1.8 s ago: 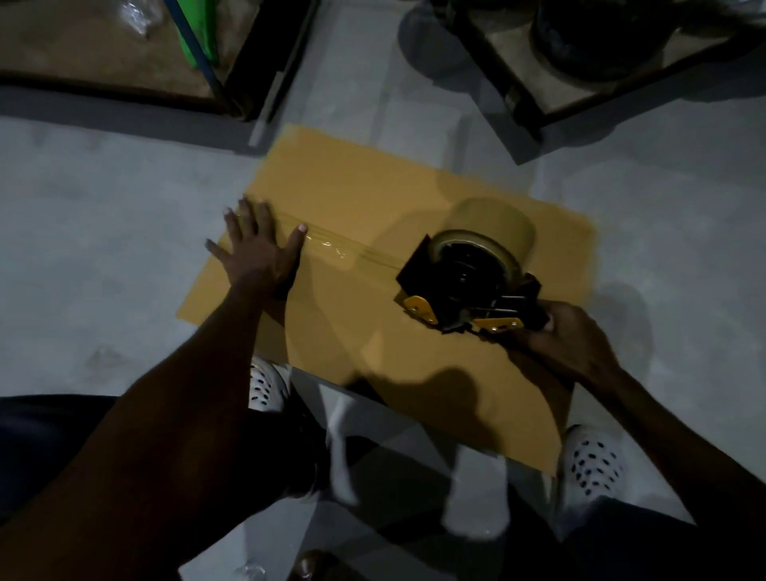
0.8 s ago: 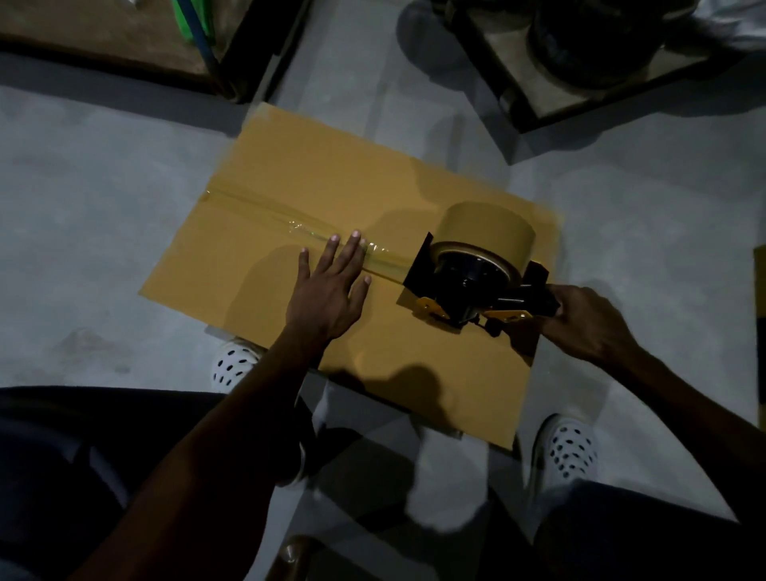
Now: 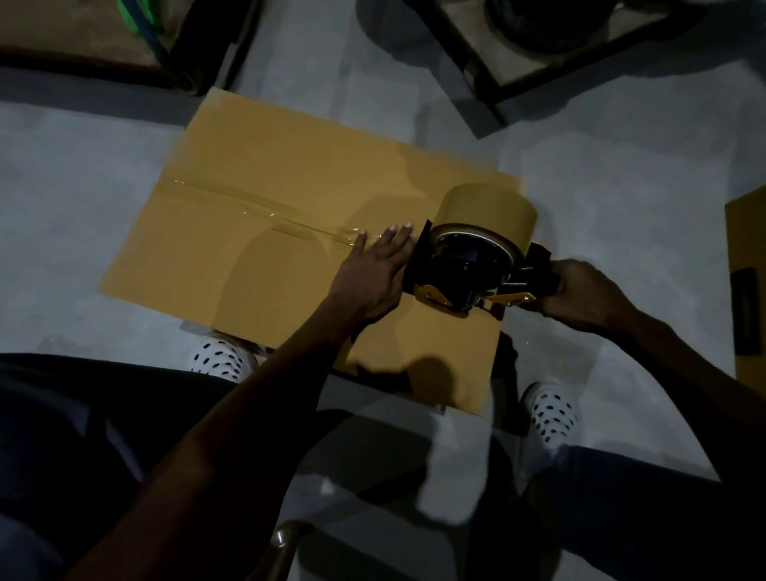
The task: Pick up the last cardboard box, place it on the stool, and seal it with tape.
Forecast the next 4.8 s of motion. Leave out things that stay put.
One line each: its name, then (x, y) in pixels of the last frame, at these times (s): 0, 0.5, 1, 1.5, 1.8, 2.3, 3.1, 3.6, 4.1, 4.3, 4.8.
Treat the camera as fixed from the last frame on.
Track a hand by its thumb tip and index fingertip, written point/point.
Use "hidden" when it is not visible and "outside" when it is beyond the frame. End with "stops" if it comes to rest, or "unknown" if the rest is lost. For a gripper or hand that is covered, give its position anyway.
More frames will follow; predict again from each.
brown cardboard box: (321, 249) (317, 244) (319, 242) (331, 237) (332, 237) (332, 237) (332, 237) (390, 236) (340, 245) (335, 245) (356, 236)
black and yellow tape dispenser with tape roll: (479, 254) (527, 270) (575, 290) (570, 314) (562, 313) (563, 315) (560, 287) (673, 271) (607, 276) (536, 275) (505, 278)
left hand: (400, 272)/(409, 235) (404, 269)/(408, 236) (487, 274)/(493, 241) (494, 272)/(501, 238) (494, 271)/(502, 239) (495, 270)/(502, 239) (519, 301)/(508, 239) (517, 384)/(560, 328) (356, 411)/(386, 349) (286, 397)/(205, 315) (294, 385)/(232, 315)
right hand: (514, 303)/(523, 296) (563, 317)/(588, 319) (601, 346)/(609, 345) (601, 345)/(616, 343) (607, 336)/(613, 320) (597, 338)/(604, 325) (614, 319)/(615, 312) (720, 328)/(726, 339) (600, 351)/(605, 360) (514, 351)/(521, 355) (468, 351)/(476, 335)

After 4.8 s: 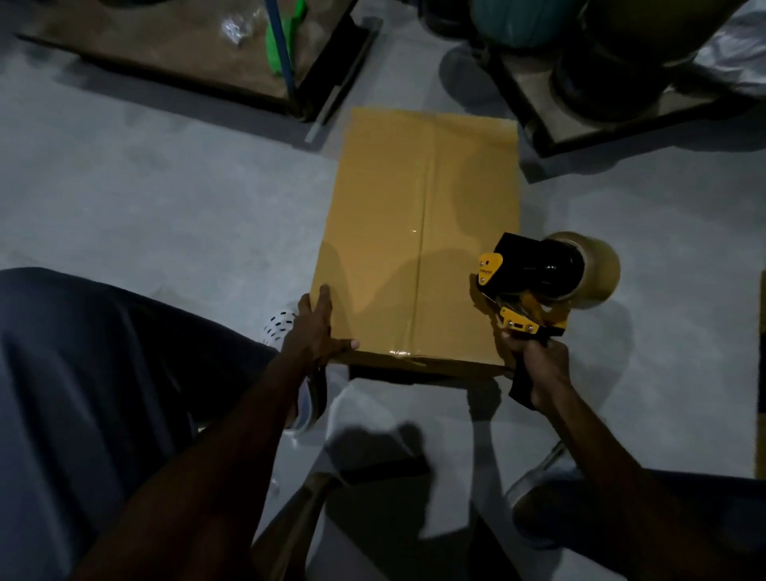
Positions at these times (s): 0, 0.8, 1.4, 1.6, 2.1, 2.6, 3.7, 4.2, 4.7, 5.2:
brown cardboard box: (423, 240) (543, 248) stops
black and yellow tape dispenser with tape roll: (539, 285) (678, 240) (648, 229) (657, 225) (662, 209) (670, 209) (605, 305) (542, 334) (535, 349) (549, 355)
left hand: (359, 343)/(321, 283) (505, 280)/(499, 222) (531, 233)/(523, 198) (531, 225)/(523, 196) (519, 221)/(515, 223) (551, 233)/(539, 243) (408, 287)/(396, 244) (404, 328)/(384, 285) (406, 326)/(387, 277) (420, 336)/(417, 284)
right hand: (501, 338)/(509, 329) (644, 317)/(647, 316) (611, 305)/(605, 307) (616, 301)/(611, 304) (628, 286)/(623, 280) (637, 290)/(636, 282) (609, 354)/(638, 351) (579, 371)/(585, 363) (559, 381)/(576, 367) (569, 384)/(586, 372)

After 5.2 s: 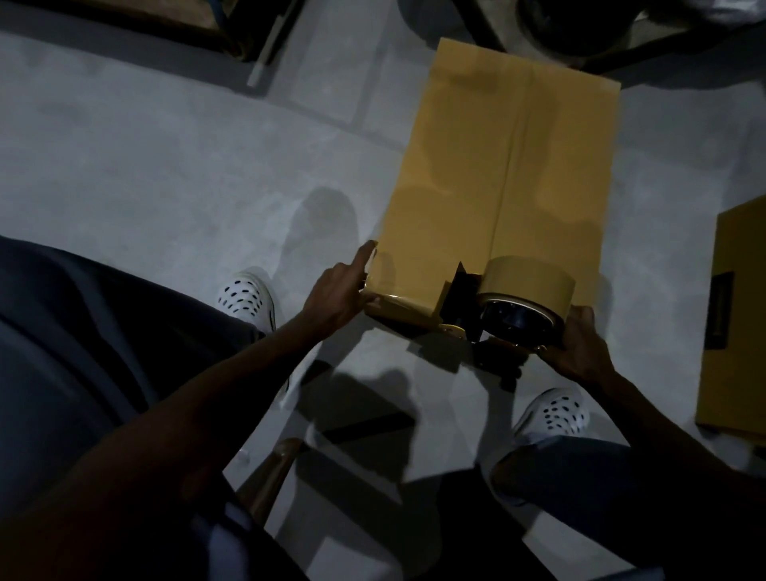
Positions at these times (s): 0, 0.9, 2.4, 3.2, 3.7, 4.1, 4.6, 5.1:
brown cardboard box: (500, 198) (472, 181) (469, 180) (465, 189) (466, 187) (469, 190) (478, 200) (481, 199)
black and yellow tape dispenser with tape roll: (509, 311) (461, 290) (477, 295) (530, 338) (526, 333) (583, 363) (567, 376) (551, 369)
left hand: (379, 299)/(373, 244) (346, 261)/(320, 194) (374, 266)/(387, 235) (442, 306)/(456, 271) (447, 309)/(460, 270) (450, 309)/(462, 270) (499, 337)/(517, 285) (501, 338)/(517, 284)
right hand: (527, 340)/(546, 325) (486, 335)/(490, 315) (492, 344)/(504, 345) (552, 391)/(565, 390) (552, 388)/(559, 383) (606, 419)/(614, 417) (591, 407)/(599, 403) (577, 388)/(583, 376)

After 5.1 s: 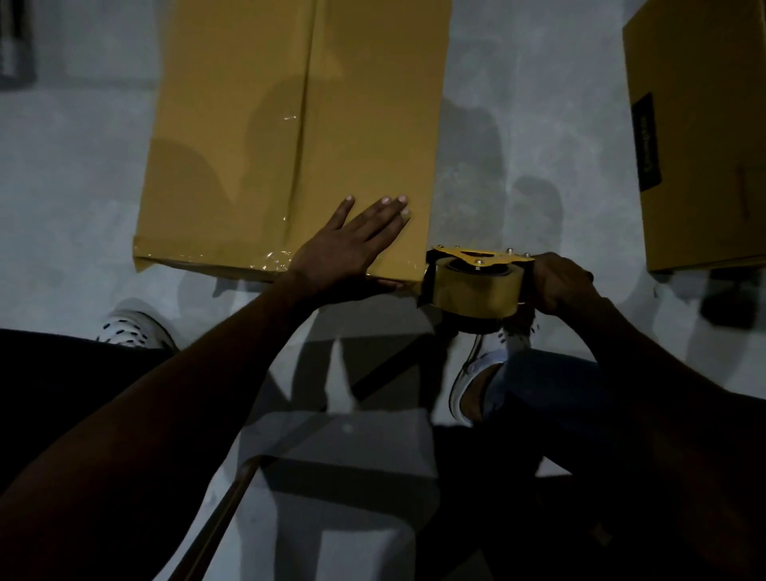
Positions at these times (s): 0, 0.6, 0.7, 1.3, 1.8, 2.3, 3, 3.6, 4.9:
brown cardboard box: (297, 126) (297, 126) (293, 117) (300, 110) (290, 121) (261, 154) (350, 141) (349, 132) (357, 122)
black and yellow tape dispenser with tape roll: (479, 285) (481, 221) (484, 212) (491, 166) (428, 160) (453, 108) (390, 153) (436, 112) (418, 115)
left hand: (400, 281)/(400, 209) (419, 283)/(405, 203) (431, 280)/(406, 205) (253, 219)/(194, 164) (222, 226)/(136, 187) (467, 318)/(406, 300) (199, 188)/(144, 145) (257, 251)/(171, 227) (228, 202)/(172, 198)
right hand: (509, 295)/(514, 278) (520, 264)/(535, 257) (518, 263)/(533, 258) (457, 253)/(464, 243) (408, 249)/(420, 234) (438, 204)/(444, 199) (366, 243)/(371, 222) (408, 207)/(412, 180) (414, 197)/(417, 185)

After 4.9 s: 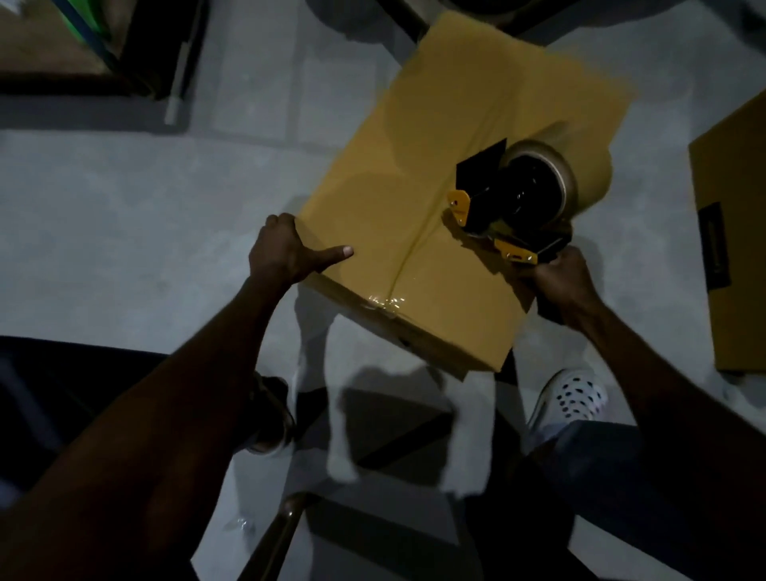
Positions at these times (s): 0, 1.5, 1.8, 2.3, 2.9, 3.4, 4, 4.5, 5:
brown cardboard box: (461, 198) (454, 206) (454, 206) (454, 206) (454, 206) (454, 206) (454, 206) (425, 178) (439, 178)
black and yellow tape dispenser with tape roll: (527, 201) (616, 146) (626, 166) (531, 229) (518, 297) (499, 333) (499, 326) (435, 292) (450, 286)
left hand: (351, 250)/(298, 238) (451, 240)/(477, 240) (435, 235)/(451, 226) (375, 253)/(366, 250) (274, 295)/(267, 305) (295, 307)/(291, 316) (313, 304)/(314, 298) (303, 289)/(280, 286) (294, 277)/(291, 278)
right hand: (513, 268)/(514, 258) (567, 288)/(559, 268) (580, 299)/(571, 281) (537, 328)/(537, 320) (532, 346)/(553, 348) (546, 374)/(566, 375) (524, 368)/(555, 374) (488, 332)/(495, 334) (502, 332)/(513, 335)

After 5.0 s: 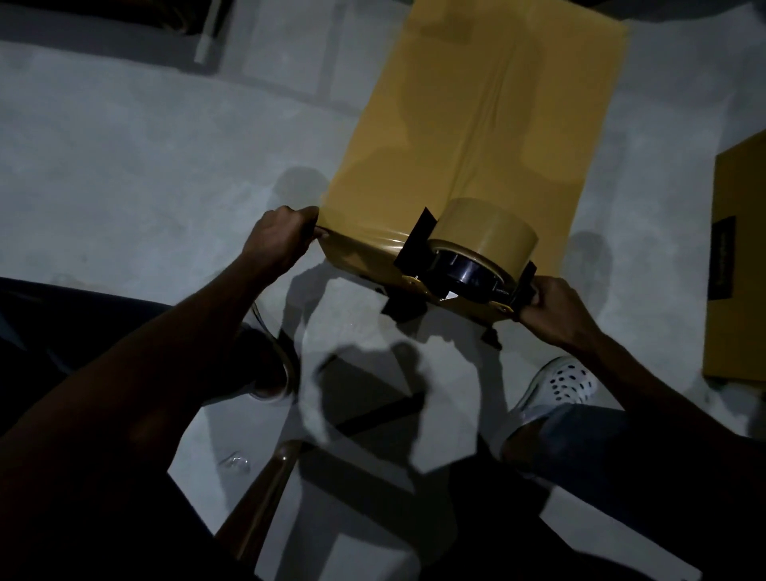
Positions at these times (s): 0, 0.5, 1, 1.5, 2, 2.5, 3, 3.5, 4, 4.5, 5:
brown cardboard box: (479, 146) (492, 141) (489, 143) (493, 149) (469, 150) (465, 154) (474, 154) (478, 152) (472, 158) stops
black and yellow tape dispenser with tape roll: (469, 258) (480, 251) (532, 274) (567, 299) (507, 289) (558, 313) (558, 322) (580, 329) (552, 348) (549, 317) (582, 288)
left hand: (318, 231)/(314, 231) (396, 251)/(382, 197) (392, 249)/(384, 196) (452, 276)/(450, 219) (427, 261)/(430, 218) (429, 259)/(432, 214) (490, 295)/(493, 239) (501, 302)/(505, 244) (495, 304)/(507, 241) (501, 308)/(508, 240) (519, 303)/(514, 236)
right hand: (513, 307)/(524, 311) (519, 308)/(530, 311) (562, 329)/(576, 333) (577, 352)/(588, 353) (528, 341)/(535, 330) (583, 377)/(594, 373) (577, 381)/(579, 378) (582, 377)/(584, 367) (580, 356)/(585, 348) (593, 350)/(598, 345) (610, 344)/(621, 344)

